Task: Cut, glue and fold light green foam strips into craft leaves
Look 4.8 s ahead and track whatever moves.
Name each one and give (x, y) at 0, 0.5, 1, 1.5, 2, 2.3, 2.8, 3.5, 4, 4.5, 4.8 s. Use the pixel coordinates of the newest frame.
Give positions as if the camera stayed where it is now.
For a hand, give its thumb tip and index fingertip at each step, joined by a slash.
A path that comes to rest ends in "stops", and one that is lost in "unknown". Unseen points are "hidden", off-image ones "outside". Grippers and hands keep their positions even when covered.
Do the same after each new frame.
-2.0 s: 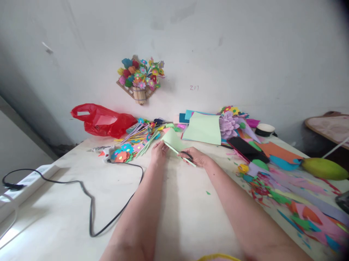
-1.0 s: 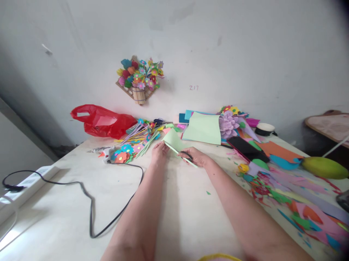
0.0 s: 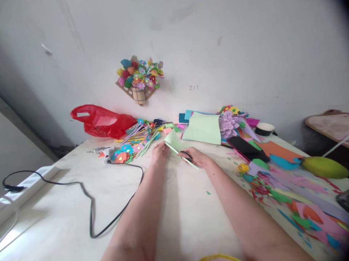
black-handled scissors: (183, 154) (182, 153) (182, 153) (182, 152) (183, 151) (183, 152) (183, 152) (182, 151) (181, 151) (183, 148) (191, 142)
light green foam sheet: (176, 142) (176, 142) (178, 141) (179, 140) (181, 139) (180, 140) (181, 141) (181, 141) (181, 142) (188, 153) (188, 153)
narrow light green foam strip: (181, 156) (181, 155) (181, 155) (181, 154) (182, 155) (182, 155) (182, 156) (182, 156) (181, 156) (177, 153) (168, 160)
left hand: (166, 142)/(163, 143) (165, 143)/(164, 142) (169, 143)/(168, 142) (170, 143)/(169, 144) (172, 145)/(170, 145) (172, 144)/(170, 145) (171, 143)/(169, 144) (172, 144)/(171, 145) (171, 144)/(170, 145) (165, 143)/(165, 142) (165, 142)/(164, 142)
right hand: (179, 155)/(181, 158) (179, 156)/(183, 158) (179, 153)/(183, 156) (179, 152)/(182, 156) (179, 151)/(184, 156) (179, 151)/(183, 156) (179, 151)/(183, 156) (179, 151)/(183, 156) (177, 152)/(180, 155) (181, 148)/(182, 151) (187, 144)/(189, 145)

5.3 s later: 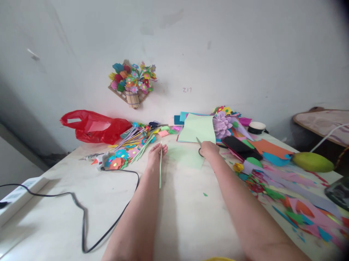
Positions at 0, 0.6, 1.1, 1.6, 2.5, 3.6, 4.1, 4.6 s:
light green foam sheet: (184, 157) (184, 157) (184, 157) (184, 157) (184, 157) (184, 157) (184, 157) (177, 153)
narrow light green foam strip: (161, 167) (166, 166) (165, 156) (164, 142) (148, 142) (147, 143) (143, 149) (143, 149)
left hand: (163, 145)/(161, 144) (165, 143)/(163, 142) (158, 142)/(157, 142) (168, 143)/(168, 146) (147, 150)/(148, 148) (144, 149)/(144, 144) (163, 152)/(163, 147) unknown
right hand: (202, 151)/(202, 148) (167, 154)/(169, 158) (168, 165)/(171, 167) (169, 161)/(171, 162) (171, 156)/(172, 157) (176, 154)/(175, 156) (182, 158)/(182, 151) (184, 159)/(180, 154)

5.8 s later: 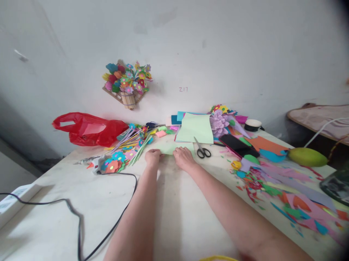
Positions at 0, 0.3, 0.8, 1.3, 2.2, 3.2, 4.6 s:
left hand: (160, 152)/(160, 149) (160, 153)/(160, 150) (172, 153)/(171, 153) (170, 156)/(170, 157) stops

